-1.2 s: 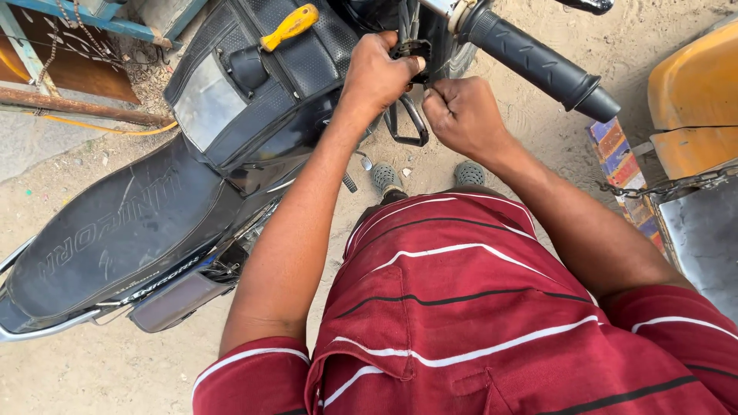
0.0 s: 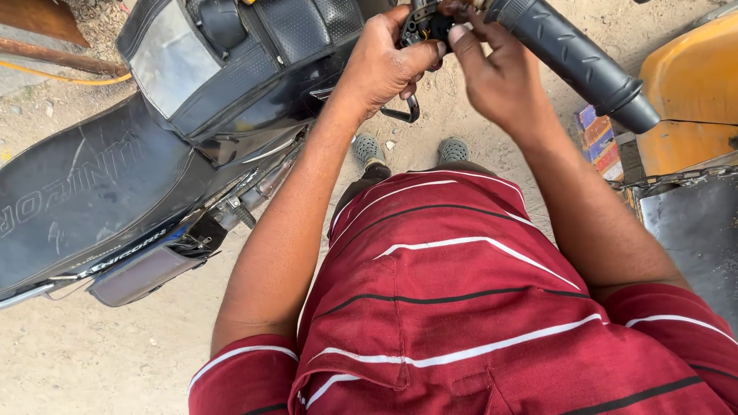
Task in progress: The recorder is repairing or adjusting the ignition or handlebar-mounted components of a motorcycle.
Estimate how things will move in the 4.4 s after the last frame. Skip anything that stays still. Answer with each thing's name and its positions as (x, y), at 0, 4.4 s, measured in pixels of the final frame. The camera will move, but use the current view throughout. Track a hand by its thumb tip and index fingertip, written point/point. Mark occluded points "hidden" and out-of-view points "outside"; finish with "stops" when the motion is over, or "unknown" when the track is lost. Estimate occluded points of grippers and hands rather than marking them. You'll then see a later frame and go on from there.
left hand: (443, 49)/(439, 34) (398, 29)/(398, 36)
right hand: (459, 33)/(456, 22) (421, 59)/(424, 83)

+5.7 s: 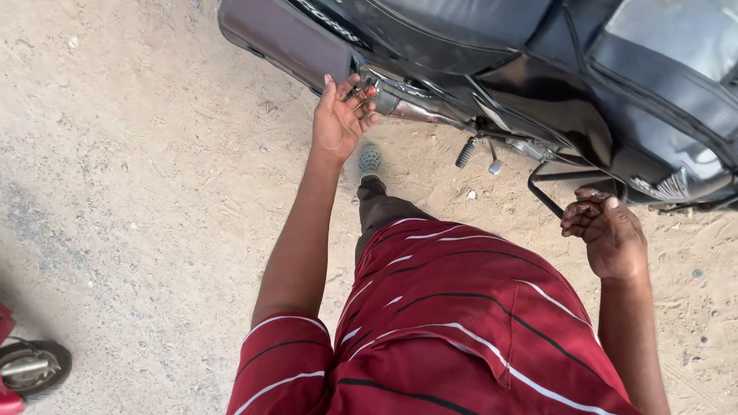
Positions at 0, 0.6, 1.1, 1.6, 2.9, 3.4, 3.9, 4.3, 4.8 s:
brown saddlebag with flap: (288, 40) (322, 26) outside outside (262, 91) (242, 72) outside (268, 19) (317, 54)
left hand: (324, 78)/(357, 80) (272, 6)/(261, 9) outside outside (98, 56)/(131, 70) (127, 123)/(148, 126) (303, 108)/(304, 78) (290, 112)/(301, 92) (297, 114)/(310, 92)
right hand: (616, 201)/(582, 197) (540, 145)/(539, 151) (341, 193)/(353, 195) (308, 144)/(299, 134) (382, 177)/(377, 157) (361, 147)/(357, 147) (320, 28)/outside (316, 68)/(308, 56) (336, 83)/(339, 78)

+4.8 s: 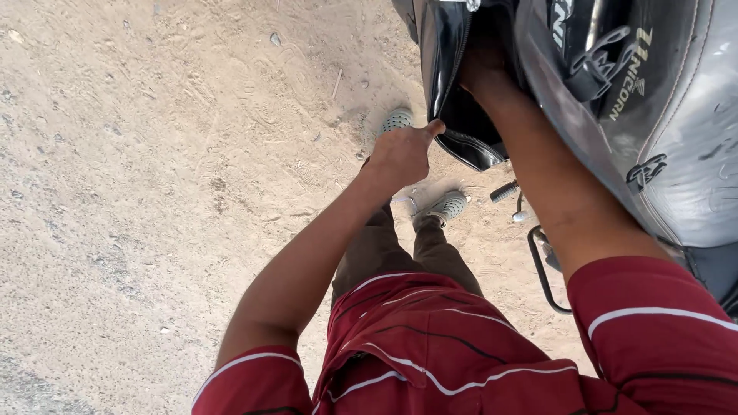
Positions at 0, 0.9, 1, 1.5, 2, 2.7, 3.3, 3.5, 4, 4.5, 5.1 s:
brown saddlebag with flap: (484, 81) (524, 70) (524, 70) (524, 70) (524, 70) (524, 70) (524, 70) (524, 70) hidden hidden hidden
left hand: (414, 154)/(440, 120) (505, 197)/(533, 206) (580, 256)/(614, 292) outside outside outside outside outside outside outside outside
right hand: (451, 61)/(455, 49) outside outside outside outside outside outside outside outside outside outside

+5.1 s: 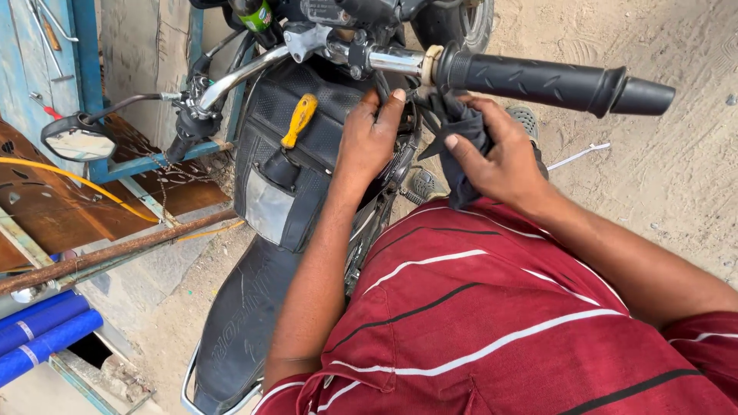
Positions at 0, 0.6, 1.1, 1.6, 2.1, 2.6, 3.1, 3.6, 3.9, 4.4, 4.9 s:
black handlebar switch housing: (406, 113) (400, 113) (395, 114) (393, 102) (390, 115) (391, 115) (386, 106) (387, 102) (391, 99) (394, 104) (396, 96)
dark grey cloth: (464, 148) (411, 137) (404, 183) (422, 136) (425, 171) (423, 172) (418, 180) (418, 171) (421, 168) (420, 178) (420, 163)
left hand: (398, 92)/(399, 95) (385, 91)/(401, 94) (376, 92)/(383, 95) (397, 95)/(381, 85) (380, 116)/(375, 102) (382, 118)/(376, 104) (376, 112)/(372, 95) (382, 112)/(377, 93) (388, 109)/(381, 94) (385, 108)/(378, 92) (390, 105)/(383, 90)
right hand: (442, 143)/(447, 107) (435, 164)/(419, 144) (422, 175)/(424, 129) (411, 135)/(419, 111) (411, 147)/(426, 143) (406, 147)/(419, 145) (407, 151)/(418, 150) (405, 145)/(415, 147) (408, 141)/(421, 141) (410, 145)/(419, 146) (410, 134)/(419, 139)

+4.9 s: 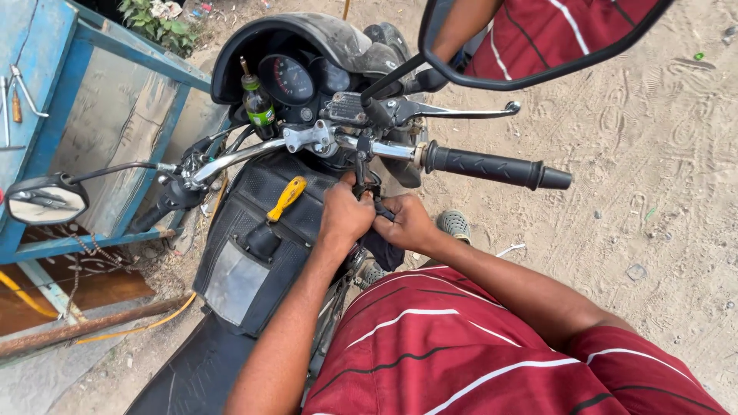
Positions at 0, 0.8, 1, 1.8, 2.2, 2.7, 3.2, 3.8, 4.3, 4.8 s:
black handlebar switch housing: (372, 188) (377, 191) (373, 195) (370, 197) (369, 200) (368, 203) (323, 225) stops
dark grey cloth: (384, 242) (381, 248) (387, 243) (442, 202) (383, 196) (398, 198) (321, 228) (401, 191) (412, 175) (356, 242)
black throttle grip: (484, 166) (484, 166) (484, 166) (484, 166) (484, 166) (484, 166) (484, 166) (473, 173) (473, 175) (473, 118)
left hand: (368, 194)/(363, 182) (374, 189)/(368, 179) (372, 193)/(369, 180) (367, 178)/(372, 190) (365, 174)/(374, 193) (348, 181)/(368, 183) (314, 199)/(334, 209) (388, 167)/(396, 141) (398, 156)/(397, 147) (351, 266)/(359, 232)
right hand: (380, 218)/(386, 224) (383, 229)/(391, 234) (382, 224)/(390, 226) (451, 182)/(444, 171) (398, 231)/(392, 200) (402, 200)/(404, 181) (322, 225)/(324, 201) (457, 186)/(471, 153) (454, 207)/(480, 185) (417, 221)/(425, 169)

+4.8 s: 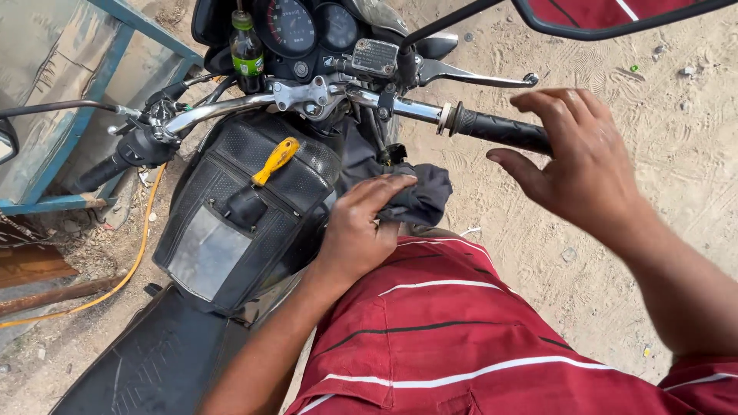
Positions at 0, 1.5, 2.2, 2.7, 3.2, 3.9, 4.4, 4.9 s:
dark grey cloth: (409, 194) (468, 139) (467, 130) (450, 152) (457, 142) (446, 145) (444, 134) (452, 173)
left hand: (398, 221)/(416, 182) (511, 17)/(504, 24) (487, 24)/(490, 4) (485, 41)/(474, 31) (455, 62)/(448, 49) (493, 22)/(485, 21) (447, 51)/(440, 44) (419, 131)/(430, 122)
right hand: (488, 172)/(512, 113) (476, 122)/(462, 118) (477, 88)/(471, 80) (464, 95)/(463, 84) (468, 85)/(464, 77) (472, 88)/(472, 89) (463, 85)/(453, 83) (473, 184)/(463, 139)

